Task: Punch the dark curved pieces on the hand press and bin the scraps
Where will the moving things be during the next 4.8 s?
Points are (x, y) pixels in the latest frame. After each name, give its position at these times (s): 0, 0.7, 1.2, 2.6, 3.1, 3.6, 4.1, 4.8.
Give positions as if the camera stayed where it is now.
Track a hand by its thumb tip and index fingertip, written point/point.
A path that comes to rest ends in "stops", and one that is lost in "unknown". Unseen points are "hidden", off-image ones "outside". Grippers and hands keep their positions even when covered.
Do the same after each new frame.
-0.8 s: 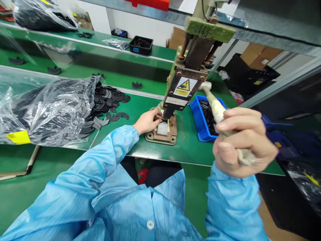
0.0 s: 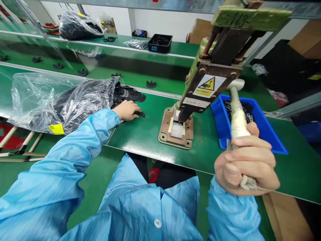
dark curved piece: (139, 113) (157, 116) (173, 115) (177, 123) stops
dark curved piece: hidden hidden hidden (128, 117) (150, 126) (167, 119) (171, 116) (172, 117)
left hand: (138, 116)/(140, 113) (156, 118)/(158, 115) (175, 119)/(168, 119) (126, 118)/(129, 112) (147, 127)/(147, 126) (171, 120)/(165, 119) (175, 119)/(169, 119) (175, 121)/(169, 118)
right hand: (229, 163)/(223, 167) (226, 164)/(227, 168) (227, 165)/(228, 168) (226, 166)/(226, 165) (224, 162)/(226, 166) (225, 163)/(227, 166) (227, 164)/(227, 167) (231, 164)/(230, 168)

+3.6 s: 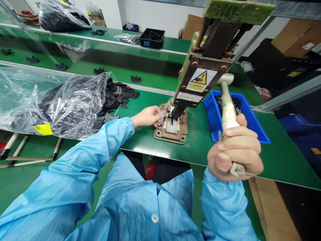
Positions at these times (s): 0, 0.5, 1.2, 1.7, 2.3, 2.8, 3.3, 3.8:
tape-wrapped press lever: (229, 116) (229, 116) (229, 115) (228, 116) outside stops
small black spring clip: (173, 119) (173, 119) (173, 119) (173, 119) (168, 121) (172, 147) (167, 146) (169, 147)
dark curved piece: (172, 119) (172, 119) (172, 119) (172, 119) (167, 120) (170, 145) (164, 144) (164, 149)
dark curved piece: (162, 114) (166, 112) (167, 113) (166, 114) (159, 118) (161, 140) (157, 144) (162, 145)
left hand: (166, 116)/(160, 115) (170, 115)/(164, 115) (170, 117)/(164, 114) (172, 117)/(166, 116) (166, 117)/(158, 119) (170, 141)/(160, 142) (162, 138)/(155, 137) (168, 142)/(155, 147)
right hand: (217, 153)/(219, 156) (219, 154)/(219, 157) (223, 153)/(222, 157) (222, 152)/(219, 158) (243, 110)/(274, 94) (165, 145)/(168, 145) (167, 149)/(167, 146) (168, 152)/(167, 149)

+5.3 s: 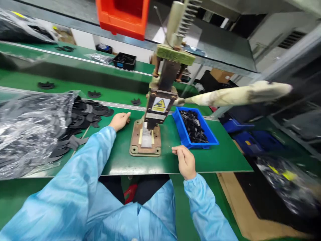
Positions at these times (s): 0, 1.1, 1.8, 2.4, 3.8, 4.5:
tape-wrapped press lever: (233, 96) (233, 96) (233, 96) (233, 96) (183, 127) (183, 127)
small black spring clip: hidden (186, 137) (138, 166) (141, 134) (147, 133) (147, 133)
left hand: (132, 113)/(129, 121) (129, 123)/(125, 127) (137, 169)/(138, 165) (141, 134)/(137, 132) (99, 149)/(106, 142) (98, 138)/(103, 135)
right hand: (179, 150)/(173, 150) (191, 141)/(190, 136) (144, 168)/(142, 163) (216, 130)/(220, 112) (176, 155)/(183, 158) (176, 157)/(183, 158)

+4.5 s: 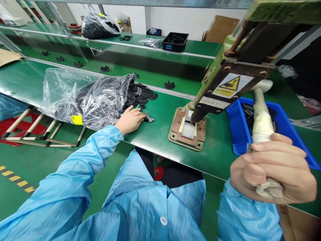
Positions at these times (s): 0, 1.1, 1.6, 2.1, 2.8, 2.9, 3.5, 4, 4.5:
tape-wrapped press lever: (262, 125) (274, 133) (276, 130) (268, 130) (267, 129) (268, 129) (263, 128) (254, 127) (250, 124)
dark curved piece: (148, 118) (186, 115) (187, 116) (187, 123) stops
dark curved piece: hidden hidden hidden hidden (150, 120) (154, 119) (178, 113) (182, 117) (183, 117)
left hand: (143, 119)/(147, 118) (192, 120)/(183, 120) (193, 123)/(186, 121) (195, 124)/(190, 122) (151, 122)/(151, 114) (153, 121)/(154, 114) (180, 118)/(175, 118) (187, 121)/(183, 120) (187, 120)/(182, 120)
right hand: (245, 162)/(249, 168) (251, 165)/(251, 171) (255, 170)/(251, 172) (253, 167)/(252, 171) (246, 164)/(252, 169) (249, 164)/(253, 169) (254, 165)/(251, 168) (255, 166)/(256, 171) (252, 166)/(259, 171)

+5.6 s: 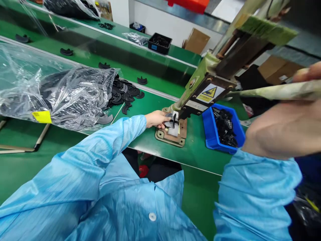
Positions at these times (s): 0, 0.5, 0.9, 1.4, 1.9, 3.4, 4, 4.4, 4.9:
small black spring clip: (175, 120) (175, 143) (176, 146) (170, 144) (175, 141) (136, 76) stops
dark curved piece: (174, 120) (172, 142) (173, 144) (168, 145) (172, 145) (136, 79) stops
dark curved piece: (168, 117) (166, 134) (166, 138) (164, 147) (169, 142) (136, 78) stops
small black spring clip: hidden hidden hidden hidden hidden hidden (235, 134) (193, 142) (174, 148)
left hand: (173, 120)/(168, 122) (174, 138)/(164, 139) (175, 143)/(165, 144) (171, 140)/(160, 144) (176, 137)/(167, 135) (123, 142)/(120, 129) (140, 130)/(137, 119) (175, 144)/(178, 135) (171, 153)/(173, 148)

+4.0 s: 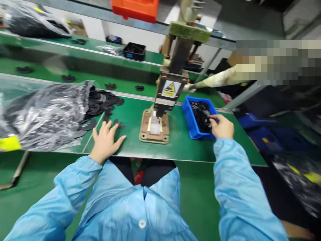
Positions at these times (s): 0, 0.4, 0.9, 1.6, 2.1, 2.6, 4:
tape-wrapped press lever: (241, 72) (241, 72) (241, 72) (241, 72) (208, 109) (192, 113) (194, 115)
small black spring clip: (211, 121) (171, 136) (154, 145) (152, 120) (157, 121) stops
dark curved piece: (107, 116) (107, 116) (107, 116) (107, 116) (107, 116) hidden (152, 114)
left hand: (123, 135)/(119, 125) (153, 141)/(156, 132) (152, 151)/(154, 145) (152, 119)/(149, 119) (154, 121)/(154, 122) (124, 115)/(124, 112) (156, 118)/(149, 119)
right hand: (211, 120)/(212, 117) (175, 139)/(173, 134) (159, 148)/(157, 144) (262, 93)/(238, 81) (209, 116)/(210, 120) (184, 136)/(189, 139) (186, 137)/(189, 140)

